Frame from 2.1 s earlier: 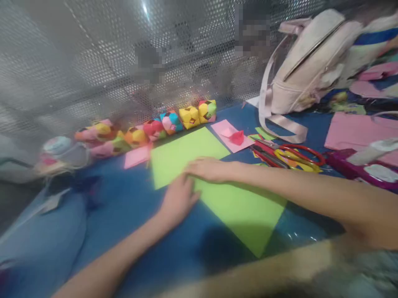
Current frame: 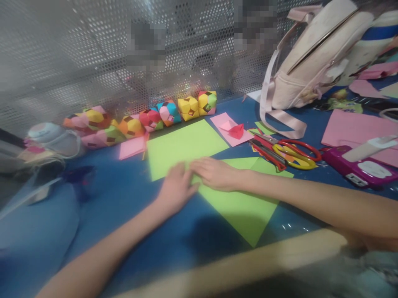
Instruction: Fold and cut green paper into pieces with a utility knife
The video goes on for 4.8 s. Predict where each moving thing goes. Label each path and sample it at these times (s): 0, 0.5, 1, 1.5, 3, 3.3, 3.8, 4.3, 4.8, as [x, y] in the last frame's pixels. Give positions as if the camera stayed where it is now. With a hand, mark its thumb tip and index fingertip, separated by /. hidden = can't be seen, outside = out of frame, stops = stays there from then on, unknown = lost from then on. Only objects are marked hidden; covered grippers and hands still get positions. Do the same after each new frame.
folded green paper sheet: [244, 199] [243, 198] [242, 199] [243, 199] [234, 191] [237, 200] [231, 196] [227, 191] [230, 195]
left hand: [196, 183]/[191, 172] [196, 182]/[189, 179] [199, 193]/[193, 197] [193, 179]/[184, 168] [189, 177]/[188, 163] [193, 174]/[190, 175] [199, 176]/[191, 162] [183, 169]/[175, 161] [194, 174]/[187, 161]
right hand: [198, 178]/[188, 170] [198, 179]/[188, 171] [198, 177]/[190, 171] [196, 178]/[189, 171] [233, 179]/[239, 157] [208, 186]/[208, 162] [222, 182]/[224, 158] [230, 179]/[235, 156] [223, 183]/[224, 160]

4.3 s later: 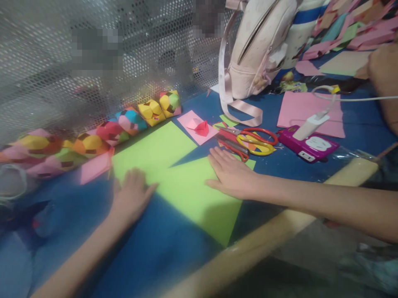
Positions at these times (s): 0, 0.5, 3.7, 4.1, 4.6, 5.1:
folded green paper sheet: [203, 194] [206, 197] [171, 181] [164, 174] [158, 168] [157, 167]
left hand: [153, 182]/[146, 174] [166, 184]/[160, 171] [153, 202]/[160, 193] [150, 199]/[159, 193] [145, 195]/[151, 192] [146, 198]/[151, 199]
right hand: [201, 182]/[205, 156] [194, 188]/[195, 163] unknown

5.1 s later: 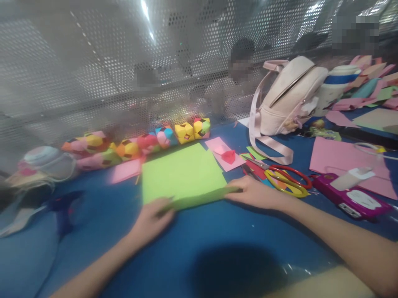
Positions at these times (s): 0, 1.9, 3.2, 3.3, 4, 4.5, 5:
folded green paper sheet: [187, 182] [191, 179] [190, 175] stops
left hand: [171, 209]/[174, 212] [170, 192]/[165, 196] [170, 190]/[168, 193] [170, 190]/[168, 193] [170, 190]/[169, 185] [170, 190]/[170, 191] [171, 189]/[171, 192]
right hand: [225, 196]/[221, 198] [224, 184]/[230, 189] [227, 185]/[223, 167] [227, 185]/[223, 168] [227, 183]/[222, 178] [227, 184]/[224, 184] [226, 185]/[225, 185]

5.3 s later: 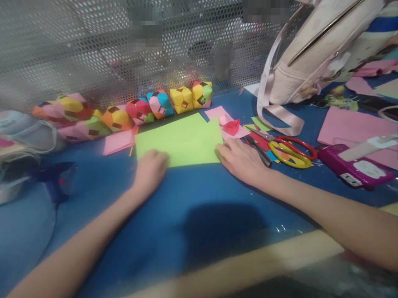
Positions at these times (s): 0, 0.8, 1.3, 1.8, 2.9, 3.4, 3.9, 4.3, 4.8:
folded green paper sheet: [185, 147] [185, 147] [186, 147] [184, 147] [190, 148] [191, 146] [194, 151] [195, 155] [190, 151]
left hand: [167, 160]/[167, 159] [170, 169]/[184, 166] [148, 176]/[154, 179] [198, 193]/[201, 172] [186, 175]/[192, 170] [183, 171]/[191, 168] [181, 169]/[184, 154] [182, 171]/[182, 157] [182, 167]/[179, 156]
right hand: [224, 154]/[219, 152] [224, 162]/[210, 163] [237, 164]/[232, 165] [211, 178]/[206, 165] [210, 184]/[204, 166] [212, 187]/[207, 170] [220, 166]/[218, 158] [242, 153]/[235, 155] [256, 150]/[254, 145]

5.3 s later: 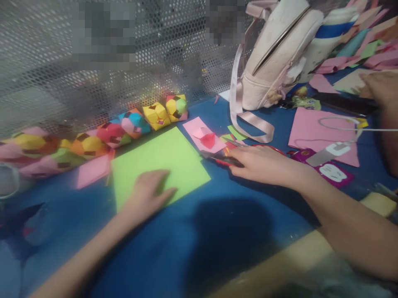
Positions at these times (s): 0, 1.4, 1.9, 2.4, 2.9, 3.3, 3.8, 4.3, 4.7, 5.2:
red and black utility knife: [223, 161] [237, 182] [236, 183] [236, 184] [237, 188] [239, 193] [238, 195] [237, 200] [235, 201] [230, 203]
left hand: [173, 188]/[168, 173] [171, 185]/[172, 178] [178, 195]/[189, 186] stops
right hand: [232, 164]/[230, 162] [248, 184]/[239, 178] [250, 186]/[239, 180] [251, 186]/[240, 181] [249, 192]/[240, 188] [252, 199]/[240, 191] [250, 203]/[238, 195] [249, 210]/[241, 202] [247, 212]/[239, 204] [240, 212]/[235, 209]

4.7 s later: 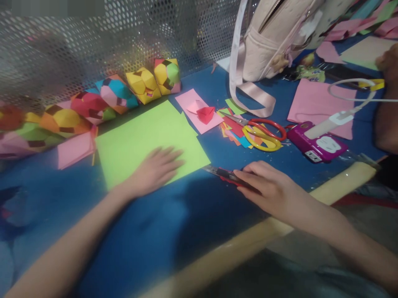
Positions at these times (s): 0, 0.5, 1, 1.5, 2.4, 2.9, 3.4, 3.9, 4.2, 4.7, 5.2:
red and black utility knife: [229, 176] [225, 178] [221, 180] [218, 181] [210, 184] [207, 185] [205, 186] [202, 187] [200, 187] [198, 190] [194, 192]
right hand: [242, 185]/[234, 178] [235, 185]/[230, 183] [232, 187]/[227, 184] [230, 187]/[225, 185] [223, 188]/[219, 187] [220, 190]/[216, 189] [218, 190]/[216, 188] [215, 192]/[212, 189] [213, 193]/[211, 192] [209, 195]/[207, 194] [206, 197]/[202, 194]

